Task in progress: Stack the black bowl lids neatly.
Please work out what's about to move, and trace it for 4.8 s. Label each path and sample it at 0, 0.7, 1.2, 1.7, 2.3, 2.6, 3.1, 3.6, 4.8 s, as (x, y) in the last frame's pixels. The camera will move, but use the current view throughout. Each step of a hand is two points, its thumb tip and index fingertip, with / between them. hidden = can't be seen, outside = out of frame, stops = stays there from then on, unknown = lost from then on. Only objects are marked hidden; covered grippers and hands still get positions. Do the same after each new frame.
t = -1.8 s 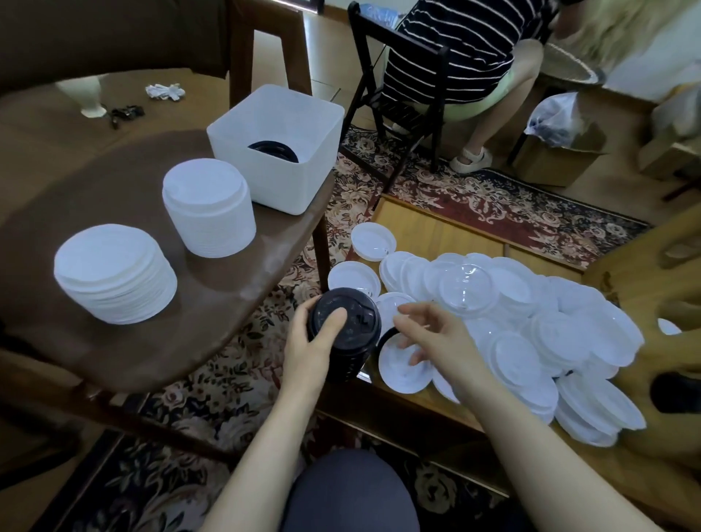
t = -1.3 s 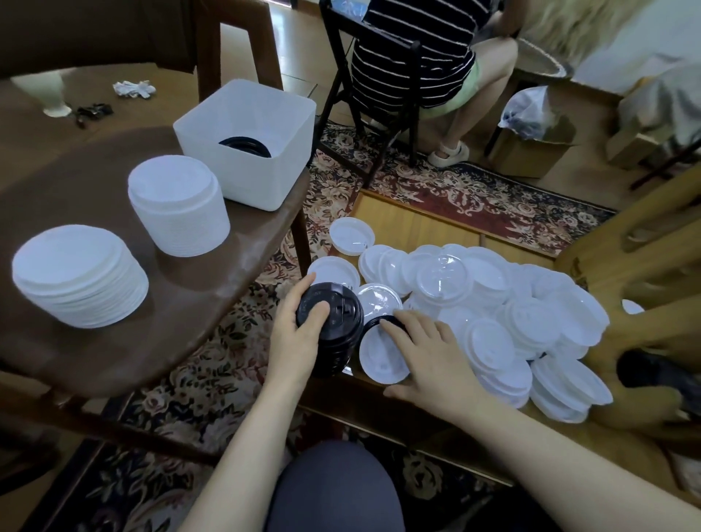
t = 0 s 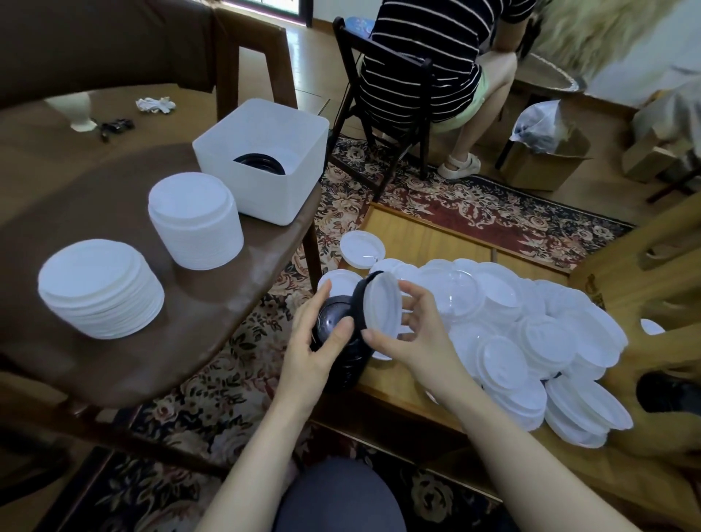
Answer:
stack of black lids: (337, 338) (343, 350) (347, 352) (347, 354) (349, 339) (345, 351) (343, 344) (349, 342) (334, 338)
black lid: (364, 307) (374, 306) (382, 315) (383, 312) (420, 275) (374, 313) (349, 321) (355, 325) (326, 322)
translucent white lid: (382, 308) (404, 307) (530, 302) (548, 318) (545, 325) stops
left hand: (350, 320)/(333, 280) (348, 309)/(348, 307) (348, 310)/(351, 309) (345, 309)/(349, 306) (329, 301)/(349, 303) (325, 306)/(330, 287) (328, 314)/(330, 294) (327, 315)/(331, 296) (324, 324)/(316, 301)
right hand: (359, 335)/(396, 285) (388, 339)/(409, 287) (500, 324)/(552, 274) (486, 330)/(527, 284) (424, 302)/(420, 297) (398, 316)/(385, 314) (375, 325)/(378, 326) (367, 326)/(356, 332) (344, 200)/(344, 185)

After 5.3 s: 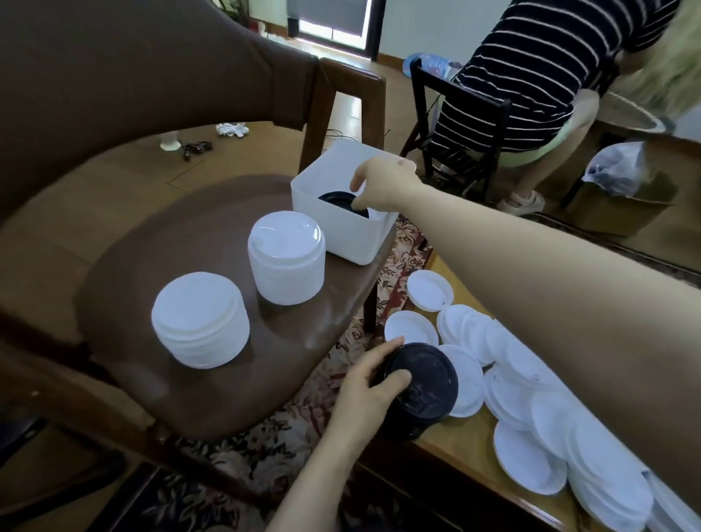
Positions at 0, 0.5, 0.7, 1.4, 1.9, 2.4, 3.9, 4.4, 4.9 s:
stack of black lids: (416, 388) (418, 387) (419, 388) (422, 392) (415, 400) (420, 393) outside outside outside
black lid: (344, 204) (349, 194) (356, 176) (489, 331) (427, 368) (426, 377) outside outside outside
left hand: (406, 375)/(408, 341) (414, 369)/(413, 338) (415, 371)/(414, 339) (413, 366)/(411, 334) (388, 341)/(402, 328) (417, 364)/(407, 334) outside outside outside
right hand: (355, 197)/(353, 187) (369, 180)/(376, 174) (381, 156)/(378, 156) (517, 323)/(513, 308) (433, 409)/(432, 388) (455, 391)/(440, 394) outside outside outside

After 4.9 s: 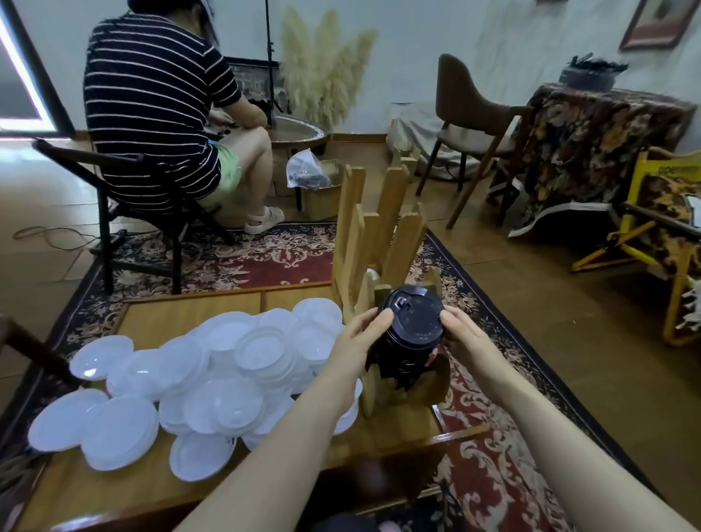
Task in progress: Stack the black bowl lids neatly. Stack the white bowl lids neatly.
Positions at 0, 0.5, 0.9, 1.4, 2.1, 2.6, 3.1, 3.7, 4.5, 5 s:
stack of black lids: (409, 330) (407, 341) (410, 346) (405, 344) stops
translucent white lid: (262, 349) (262, 349) (262, 349) (262, 349) (262, 349) (262, 349) (262, 349) (262, 349) (271, 363) (250, 351)
black lid: (414, 315) (409, 331) (412, 341) stops
small stack of white lids: (238, 404) (238, 404) (238, 404) (238, 404) (238, 404) (238, 404) (238, 404) (238, 404) (213, 406) (212, 401)
left hand: (395, 311)/(387, 309) (390, 317)/(382, 319) (400, 340)/(384, 323) (387, 321)/(382, 331) (388, 327)/(376, 320) (356, 362)/(346, 342) (195, 404)/(193, 367) (202, 413)/(209, 385) (195, 410)/(194, 399) (192, 411)/(197, 385)
right hand: (436, 312)/(424, 305) (425, 327)/(417, 323) (429, 342)/(424, 324) (419, 323)/(417, 332) (427, 325)/(425, 323) (434, 345)/(440, 323) (281, 388)/(277, 355) (271, 367)/(268, 365) (258, 388)/(267, 331) (234, 374)/(252, 326)

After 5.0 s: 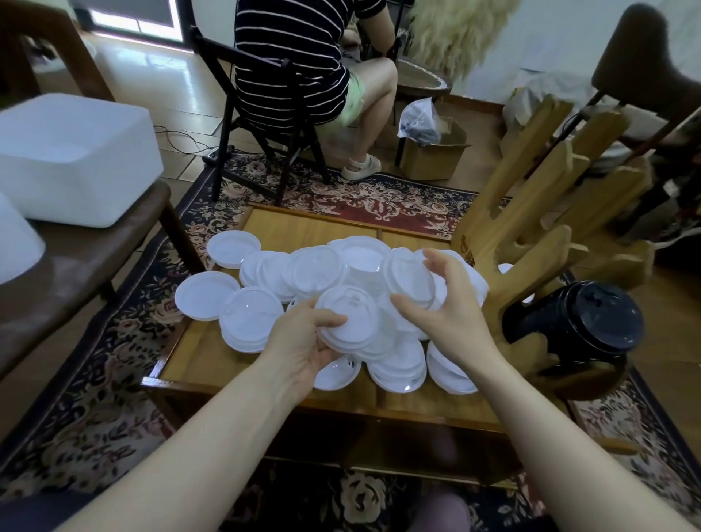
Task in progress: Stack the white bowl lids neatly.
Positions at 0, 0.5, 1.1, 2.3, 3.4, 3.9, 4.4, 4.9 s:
translucent white lid: (409, 277) (390, 302) (386, 314) (315, 305) hidden hidden hidden hidden
small stack of white lids: (347, 318) (355, 316) (368, 318) (313, 313) (351, 333) (355, 337) (352, 335) (355, 323)
white lid: (376, 333) hidden hidden (368, 328) (367, 329) (366, 333) (358, 335) (355, 317)
left hand: (344, 320)/(348, 296) (345, 281)/(367, 283) (357, 278)/(398, 288) (326, 306)/(317, 288) (348, 301)/(365, 300) (342, 308)/(370, 313) (356, 316)/(359, 316) (352, 299)/(360, 300)
right hand: (393, 296)/(420, 251) (357, 313)/(385, 265) (355, 326)/(380, 274) (364, 353)/(369, 299) (341, 331)/(373, 321) (338, 349)/(367, 303) (329, 365)/(364, 305) (363, 327)/(368, 292)

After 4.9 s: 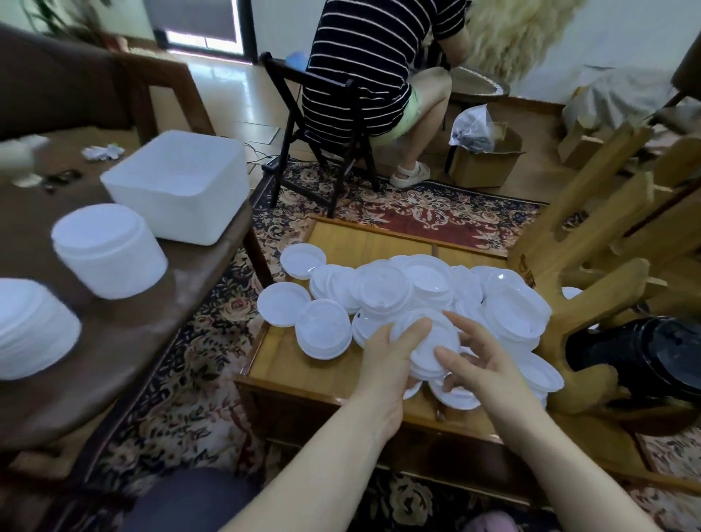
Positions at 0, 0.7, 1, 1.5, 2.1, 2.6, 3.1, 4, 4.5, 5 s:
small stack of white lids: (425, 343) (291, 294) (169, 291) outside outside outside outside hidden hidden hidden
white lid: (427, 339) (293, 286) (169, 281) outside outside outside outside hidden hidden hidden
translucent white lid: (382, 284) (382, 284) (382, 284) (382, 284) (382, 284) (382, 284) (382, 284) (382, 284) (389, 283) (421, 279)
left hand: (425, 323)/(431, 322) (279, 294)/(266, 256) (137, 284)/(130, 260) outside outside outside (90, 302)/(78, 261) (394, 321)/(388, 253) (398, 306)/(391, 242) (392, 261)/(405, 270)
right hand: (434, 348)/(438, 316) (322, 307)/(320, 278) (211, 294)/(215, 269) (3, 277)/(16, 244) (3, 300)/(9, 273) (14, 308)/(19, 270) (239, 357)/(227, 318) (419, 299)/(432, 260) (425, 298)/(434, 263) (441, 275)/(435, 257)

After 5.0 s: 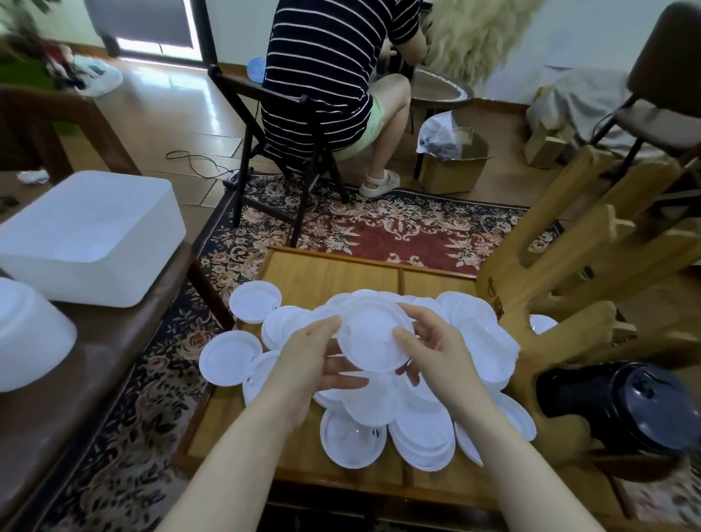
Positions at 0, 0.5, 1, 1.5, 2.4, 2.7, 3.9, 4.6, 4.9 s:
translucent white lid: (375, 335) (312, 297) (332, 298) (370, 292) (402, 331) (399, 367) (409, 484) (384, 462) (309, 394)
few nested white lids: (387, 321) (389, 320) (408, 294) (398, 312) (380, 359) (384, 396) (395, 489) (375, 471) (305, 407)
left hand: (341, 317)/(358, 322) (302, 302)/(305, 300) (317, 293)/(321, 290) (364, 315)/(361, 287) (358, 347)/(368, 341) (351, 379)/(366, 376) (396, 470)/(403, 459) (373, 452)/(377, 435) (301, 396)/(294, 377)
right hand: (397, 328)/(390, 306) (393, 337)/(396, 314) (416, 309)/(414, 311) (416, 307)/(396, 304) (401, 362)/(425, 312) (408, 403)/(420, 348) outside/(406, 437) (379, 523)/(398, 414) (387, 444)/(387, 412)

